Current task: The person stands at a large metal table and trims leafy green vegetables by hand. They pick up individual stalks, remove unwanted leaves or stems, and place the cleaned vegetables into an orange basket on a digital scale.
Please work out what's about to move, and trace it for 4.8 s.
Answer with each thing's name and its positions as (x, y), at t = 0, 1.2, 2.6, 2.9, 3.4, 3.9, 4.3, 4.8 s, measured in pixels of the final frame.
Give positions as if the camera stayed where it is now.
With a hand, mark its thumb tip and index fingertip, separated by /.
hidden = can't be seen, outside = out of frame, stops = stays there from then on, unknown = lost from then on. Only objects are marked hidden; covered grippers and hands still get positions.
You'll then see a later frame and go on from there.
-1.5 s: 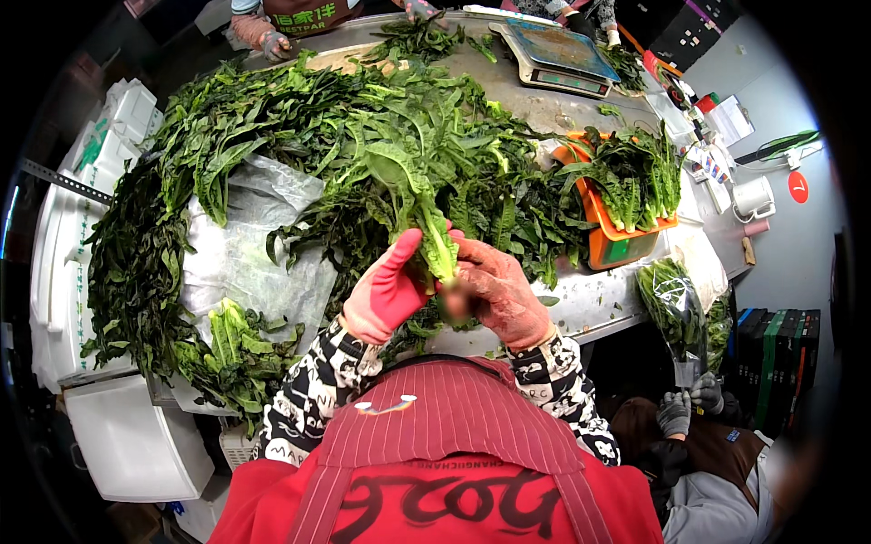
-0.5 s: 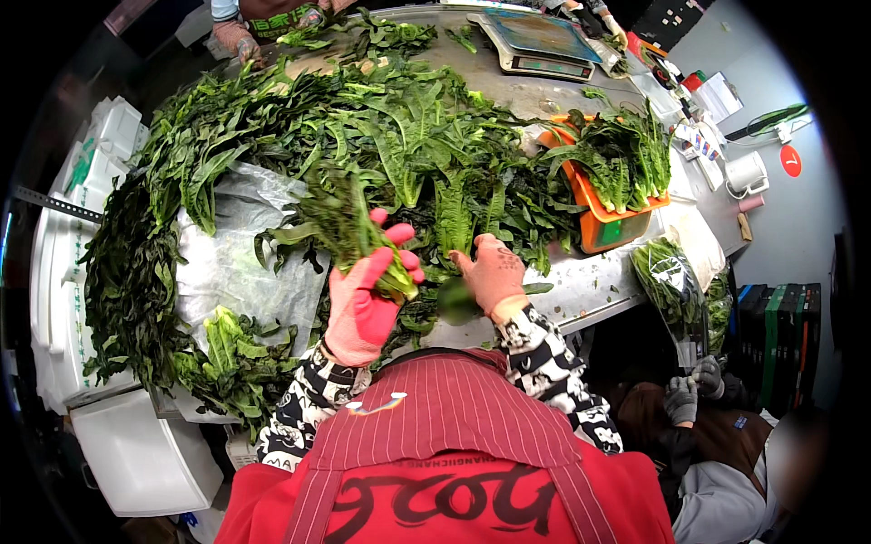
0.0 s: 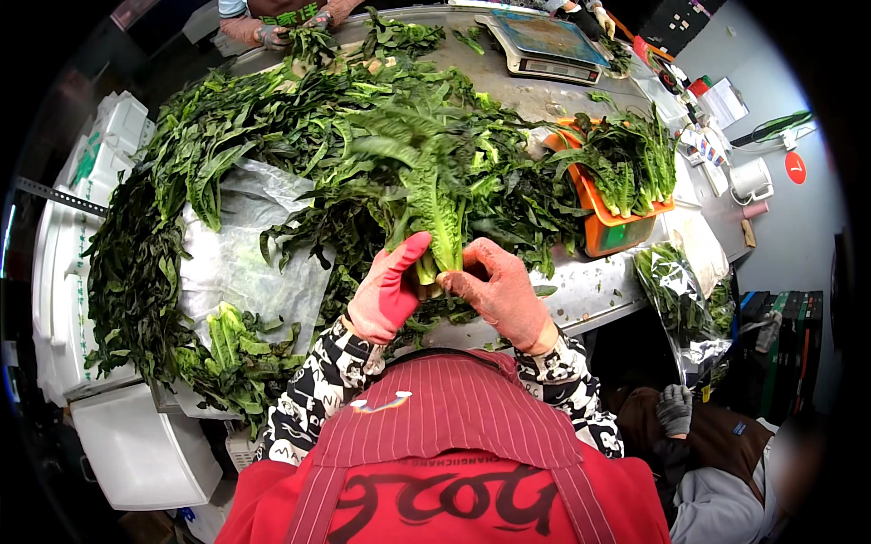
bunch of long leafy greens: (419, 201) (422, 196) (334, 223) (386, 211) (380, 197) (317, 210) (344, 206) (382, 198)
broad-leaved lettuce stalk: hidden hidden hidden hidden (431, 148) (415, 145) (433, 172) (428, 201)
left hand: (416, 244)/(435, 233) (407, 234)/(426, 231) (403, 268)/(404, 221) (411, 262)/(409, 214) (399, 248)/(407, 224) (339, 248)/(368, 222) (361, 251)/(393, 210) (379, 241)/(416, 216)
right hand: (445, 270)/(459, 274) (467, 255)/(489, 226) (464, 279)/(468, 270) (518, 230)/(518, 202) (435, 276)/(424, 252) (408, 195)/(427, 204) (447, 220)/(445, 227) (469, 237)/(450, 246)

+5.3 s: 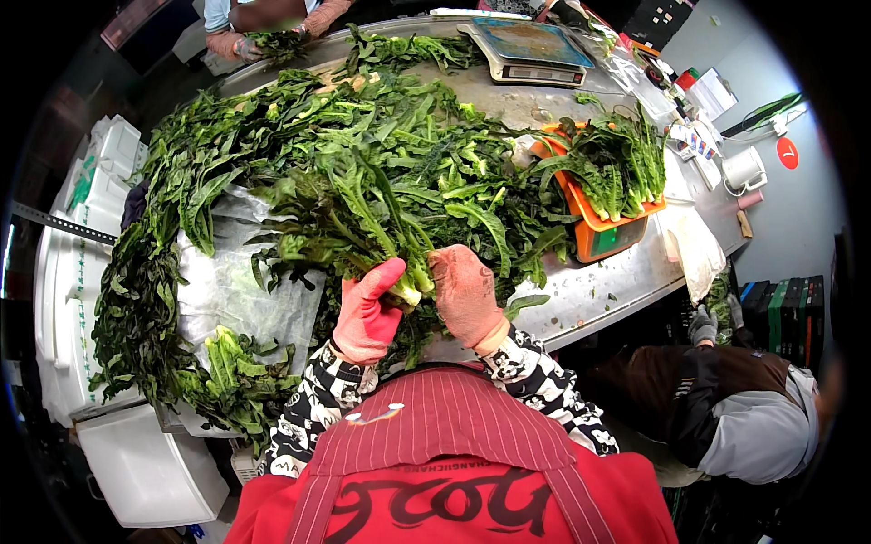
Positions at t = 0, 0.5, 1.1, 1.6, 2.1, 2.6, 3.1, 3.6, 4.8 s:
bunch of long leafy greens: (354, 228) (324, 233) (377, 228) (302, 212) (278, 217) (274, 210) (274, 207) (402, 199) (495, 279)
left hand: (383, 273)/(397, 253) (352, 267)/(371, 214) (407, 311)/(406, 269) (329, 268)/(337, 233) (283, 265)/(296, 232) (289, 265)/(292, 227) (299, 271)/(293, 230) (404, 289)/(393, 242) (234, 360)/(185, 381)
right hand: (433, 257)/(438, 260) (437, 261)/(439, 260) (388, 352)/(415, 229) (460, 237)/(475, 183) (412, 326)/(385, 308) (436, 182)/(436, 167) (456, 216)/(458, 210) (412, 334)/(462, 208) (531, 300)/(541, 253)

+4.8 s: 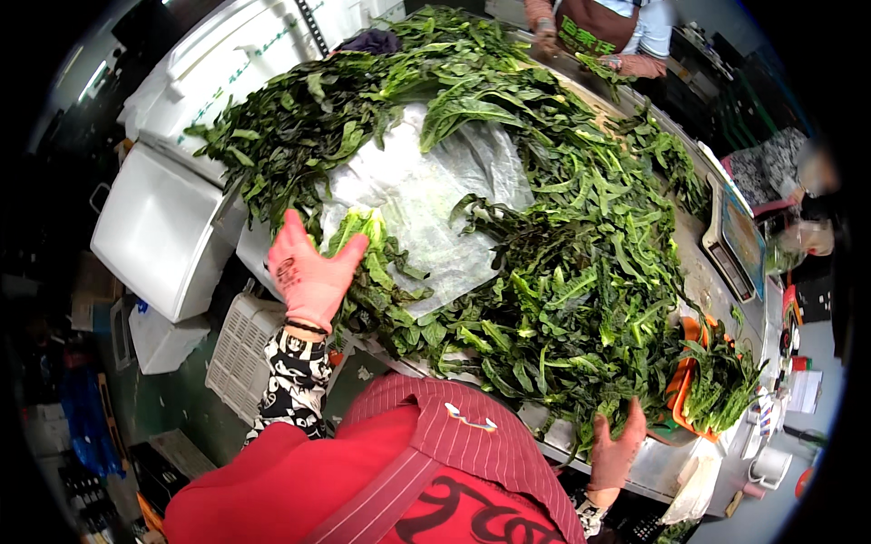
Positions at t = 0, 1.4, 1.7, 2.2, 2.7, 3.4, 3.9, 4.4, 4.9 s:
bunch of pale-stemmed lettuce stalks: (370, 261) (343, 273) (327, 287) (502, 248) (574, 269) (634, 296) (587, 282) (491, 220) (462, 195)
light green lettuce stalk: hidden hidden hidden (558, 278) (637, 290) stops
left hand: (361, 245)/(296, 214) (332, 263)/(327, 253) (337, 279)/(326, 265) (487, 248)/(458, 191) (520, 253)/(544, 246) (526, 280)/(530, 262) (563, 308)/(577, 310) (511, 259)/(525, 227) (491, 252)/(501, 223)
right hand: (599, 423)/(635, 400) (362, 288)/(375, 241) (354, 318)/(355, 267) (521, 316)/(554, 253) (588, 339)/(603, 318) (614, 336)/(580, 327) (573, 341)/(569, 341) (613, 329)/(606, 321) (595, 269)/(588, 277)

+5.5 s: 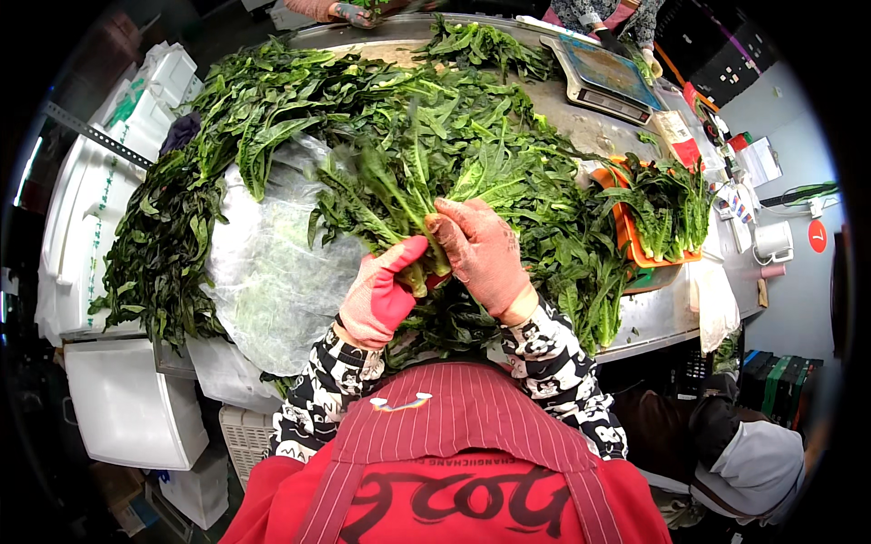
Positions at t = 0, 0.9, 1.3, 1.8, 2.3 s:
bunch of pale-stemmed lettuce stalks: (388, 211) (302, 254) (369, 218) (422, 214) (428, 221)
light green lettuce stalk: (483, 180) (483, 180) (492, 186) (463, 211) (470, 224)
left hand: (401, 252)/(420, 240) (388, 263)/(361, 224) (411, 263)/(416, 227) (414, 251)/(463, 228) (433, 255)/(465, 221)
right hand: (437, 220)/(441, 207) (441, 254)/(437, 266) (463, 222)/(462, 227) (479, 255)/(459, 270) (477, 264)/(490, 248)

